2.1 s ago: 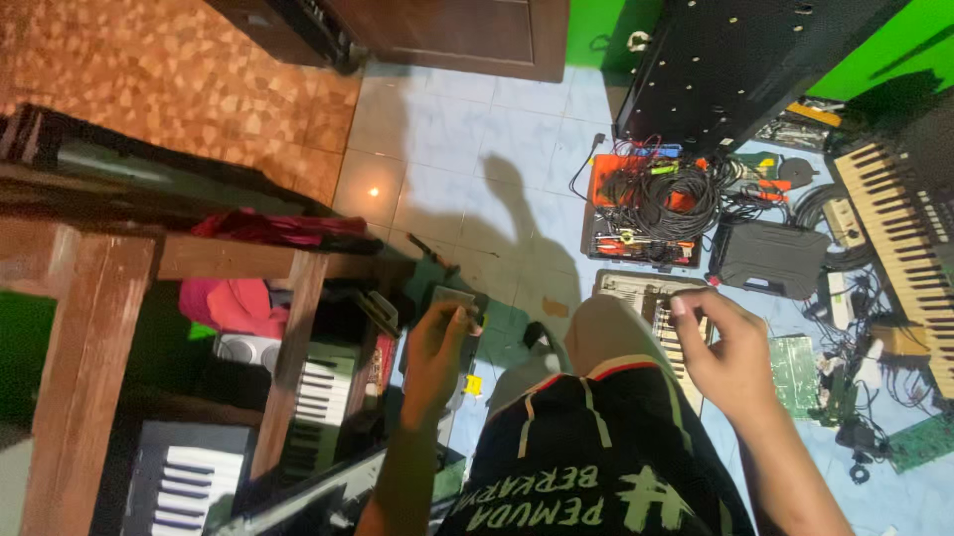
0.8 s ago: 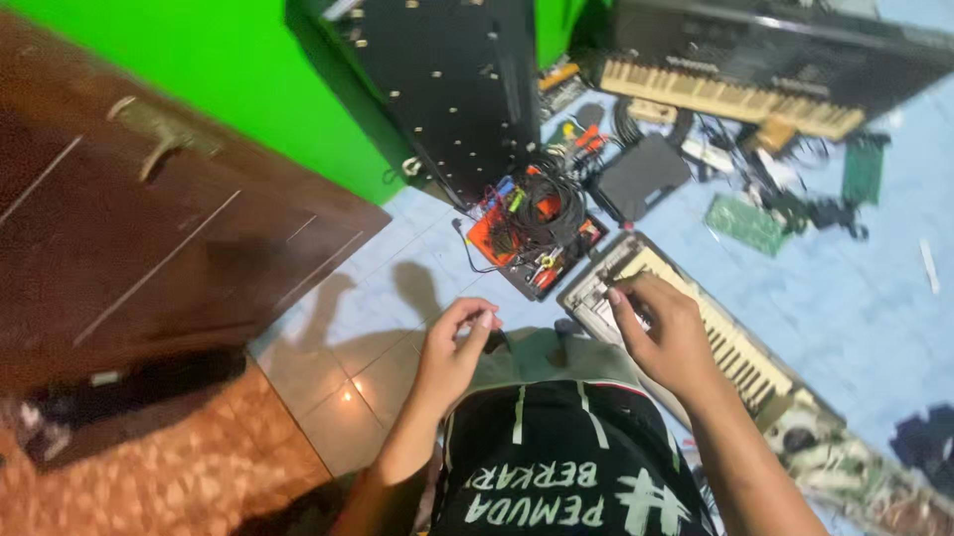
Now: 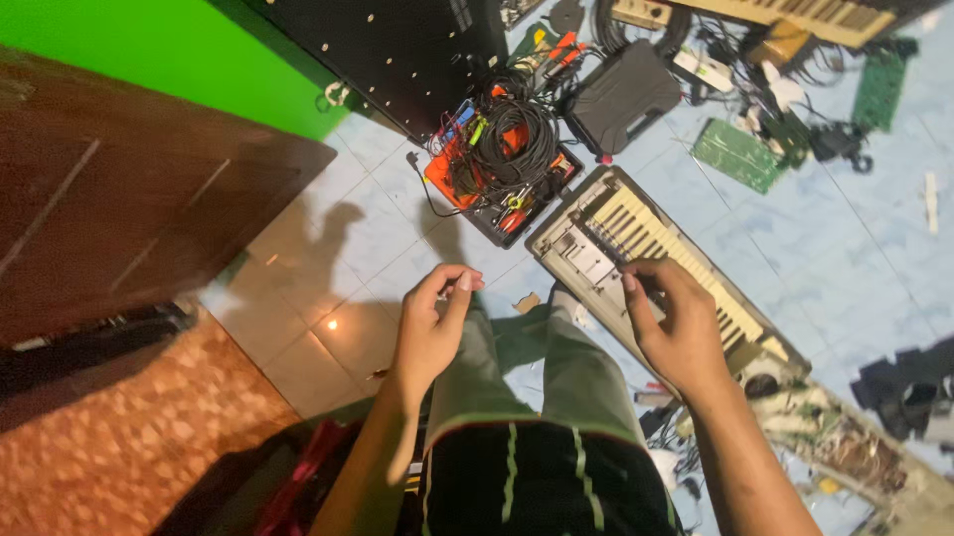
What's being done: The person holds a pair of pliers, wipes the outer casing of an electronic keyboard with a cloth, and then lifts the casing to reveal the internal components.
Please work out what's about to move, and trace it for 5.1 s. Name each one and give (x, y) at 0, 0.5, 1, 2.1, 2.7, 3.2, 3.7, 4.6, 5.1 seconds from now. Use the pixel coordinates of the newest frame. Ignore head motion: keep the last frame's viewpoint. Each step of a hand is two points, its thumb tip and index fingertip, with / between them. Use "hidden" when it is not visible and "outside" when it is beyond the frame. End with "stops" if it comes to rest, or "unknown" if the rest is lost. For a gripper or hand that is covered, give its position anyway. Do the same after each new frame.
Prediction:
red-handled pliers: (513, 220) (513, 220) (513, 220) hidden (548, 76) (553, 59) (566, 63) stops
bunch of orange-handled screwdrivers: hidden hidden hidden hidden (550, 64) (576, 63) (590, 59) (542, 67) (536, 69)
left hand: (467, 277)/(474, 276) (500, 167)/(501, 161) (525, 136)/(525, 126) (537, 93)/(534, 96) (543, 106)/(542, 105) (548, 66)/(548, 48) (546, 51)/(547, 43) (548, 60)/(549, 59) (534, 61)/(543, 57)
right hand: (630, 280)/(630, 267) (581, 162)/(581, 152) (545, 131)/(546, 127) (541, 105)/(535, 110) (545, 94)/(541, 106) (557, 99)/(553, 96) (568, 92)/(568, 96) (553, 101)/(555, 99) (576, 75)/(564, 72)

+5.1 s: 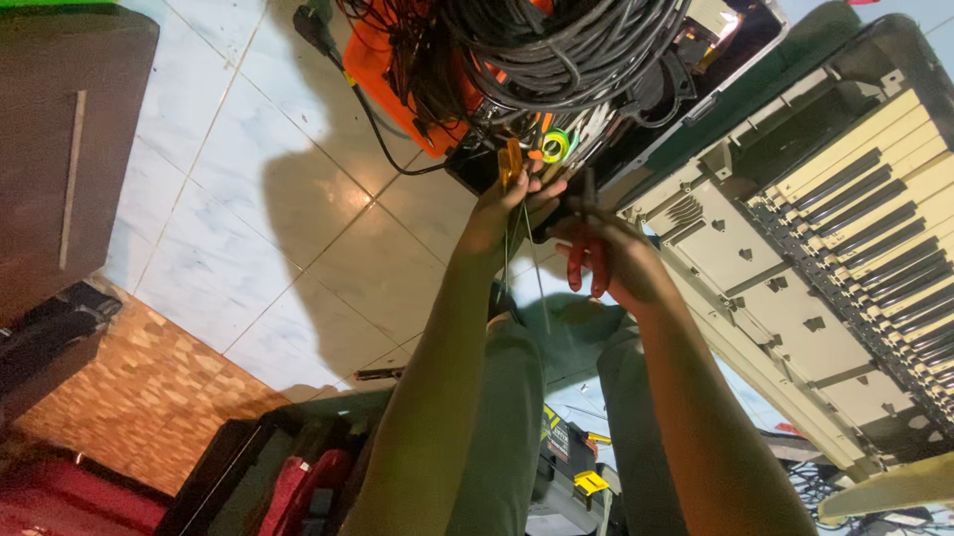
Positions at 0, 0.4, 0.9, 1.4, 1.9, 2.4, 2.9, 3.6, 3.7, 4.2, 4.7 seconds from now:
red-handled pliers: (587, 247) (595, 230) (567, 255) (584, 387) (699, 495) outside hidden hidden hidden hidden hidden
bunch of orange-handled screwdrivers: (522, 186) (531, 189) (562, 196) (568, 334) (691, 435) outside hidden hidden hidden hidden hidden
left hand: (520, 175)/(536, 167) (541, 191)/(550, 183) (574, 212)/(569, 194) (578, 354)/(578, 332) (728, 459)/(716, 461) outside unknown
right hand: (596, 220)/(572, 203) (617, 213)/(585, 193) (588, 218)/(576, 216) (601, 368)/(584, 346) outside/(859, 522) outside unknown

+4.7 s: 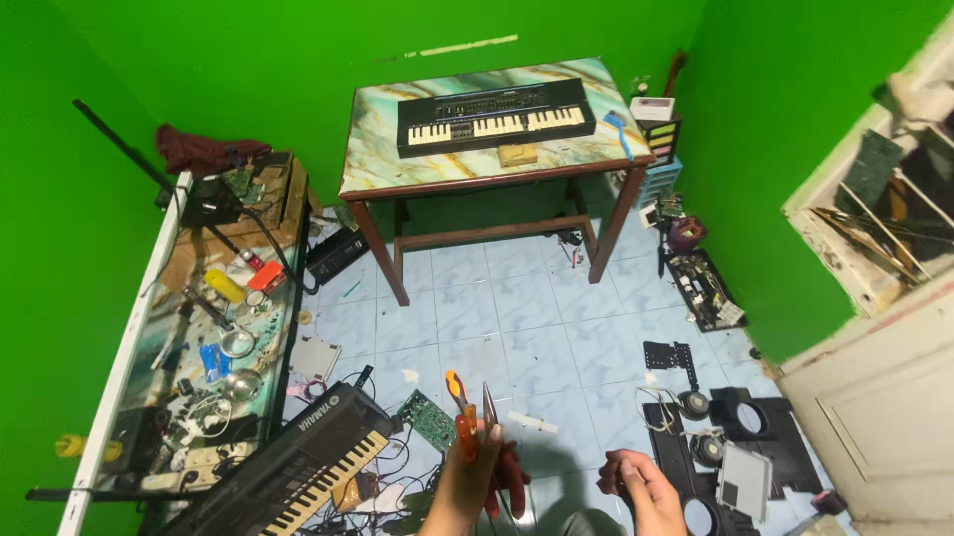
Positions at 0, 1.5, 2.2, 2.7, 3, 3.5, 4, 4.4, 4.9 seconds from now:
red-handled pliers: (504, 462) (422, 163) (425, 131) (414, 125) (428, 119) (454, 122) (460, 117) (473, 134) (474, 129)
bunch of orange-handled screwdrivers: (468, 432) (405, 153) (401, 124) (394, 123) (408, 110) (437, 115) (445, 114) (458, 128) (460, 123)
left hand: (497, 433)/(507, 455) (414, 151)/(421, 156) (413, 117)/(426, 127) (408, 121)/(415, 122) (415, 107)/(429, 113) (440, 112)/(450, 121) (453, 110)/(463, 121) (466, 126)/(475, 138) (466, 117)/(477, 132)
right hand: (627, 466)/(609, 458) (486, 131)/(480, 134) (447, 133)/(442, 137) (424, 126)/(422, 130) (434, 125)/(431, 129) (459, 119)/(462, 130) (468, 116)/(469, 119) (484, 125)/(483, 130) (510, 142)/(535, 130)

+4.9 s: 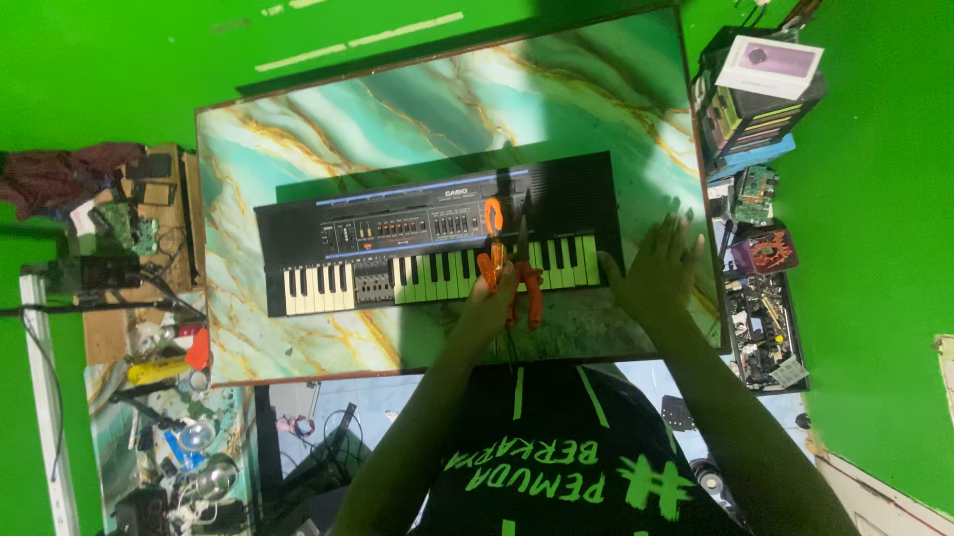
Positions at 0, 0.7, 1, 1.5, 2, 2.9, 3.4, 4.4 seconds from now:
red-handled pliers: (526, 283) (519, 300) (476, 309) (386, 316) (281, 347) (240, 322) (260, 312) (237, 309)
bunch of orange-handled screwdrivers: (493, 264) (489, 278) (446, 292) (347, 306) (241, 345) (239, 313) (235, 289) (249, 285)
left hand: (507, 264)/(531, 270) (500, 279)/(516, 296) (459, 290)/(474, 299) (360, 301)/(398, 304) (251, 343)/(280, 338) (247, 315)/(249, 307) (250, 299)/(250, 284) (238, 308)/(239, 297)
right hand: (599, 254)/(655, 216) (573, 249)/(613, 212) (536, 244)/(549, 207) (408, 322)/(412, 304) (308, 345)/(311, 337) (262, 319)/(265, 315) (286, 317)/(294, 307) (245, 337)/(273, 307)

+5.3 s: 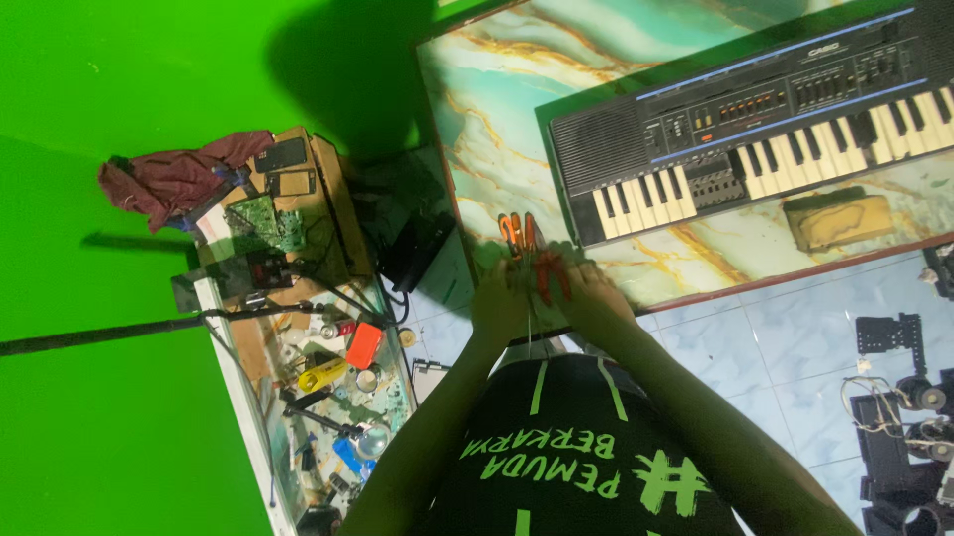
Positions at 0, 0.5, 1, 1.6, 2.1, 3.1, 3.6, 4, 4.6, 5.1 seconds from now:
red-handled pliers: (549, 270) (535, 264) (521, 258) stops
bunch of orange-handled screwdrivers: (519, 246) (494, 243) stops
left hand: (523, 276)/(507, 258) (621, 269)/(616, 240) (853, 295)/(819, 201) (862, 233)/(834, 240) (801, 204)/(765, 210) (818, 170)/(799, 170) (771, 208)/(766, 231) (747, 188)/(738, 203) (755, 176)/(750, 183) (731, 191)/(722, 190)
right hand: (559, 297)/(571, 262) (675, 293)/(670, 256) (903, 284)/(907, 224) (904, 265)/(933, 251) (868, 227)/(845, 193) (920, 139)/(902, 130) (860, 207)/(823, 201) (821, 196)/(813, 190) (800, 183)/(791, 184) (805, 129)/(792, 107)

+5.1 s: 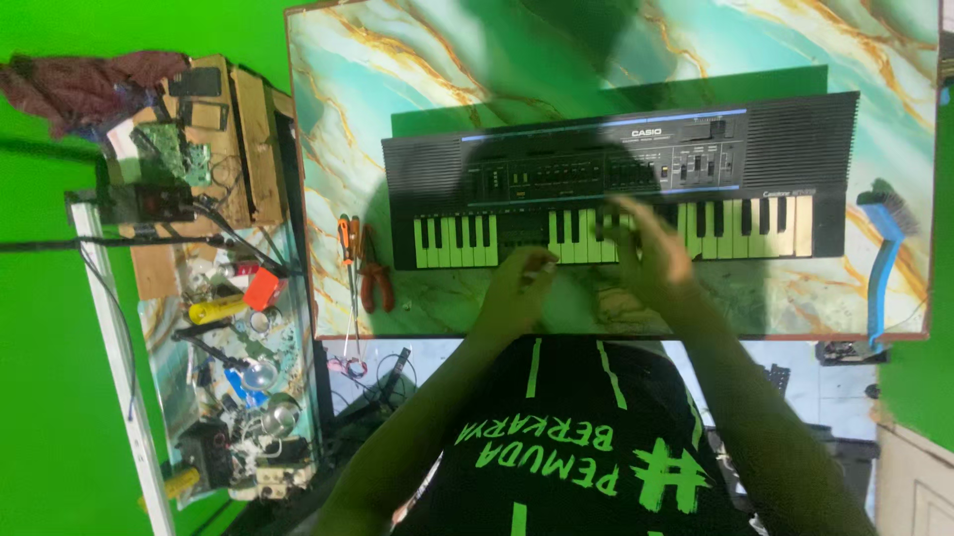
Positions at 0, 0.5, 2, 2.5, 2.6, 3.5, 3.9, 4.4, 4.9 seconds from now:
black Casio keyboard: (614, 188) (605, 175) (623, 177) (631, 144) (636, 138) (643, 194) (629, 175) (616, 171) (628, 173)
left hand: (552, 264)/(551, 258) (541, 248)/(557, 246) (537, 238)/(553, 235) (525, 192)/(484, 121) (535, 192)/(508, 98) (541, 271)/(536, 197) (539, 258)/(540, 219) (533, 246)/(534, 219) (440, 229)/(408, 200)
right hand: (619, 228)/(611, 204) (583, 136)/(592, 96) (594, 155)/(609, 116) (600, 178)/(607, 91) (605, 177)/(615, 93) (650, 230)/(653, 215) (601, 259)/(623, 232) (616, 259)/(606, 233) (639, 258)/(648, 219)

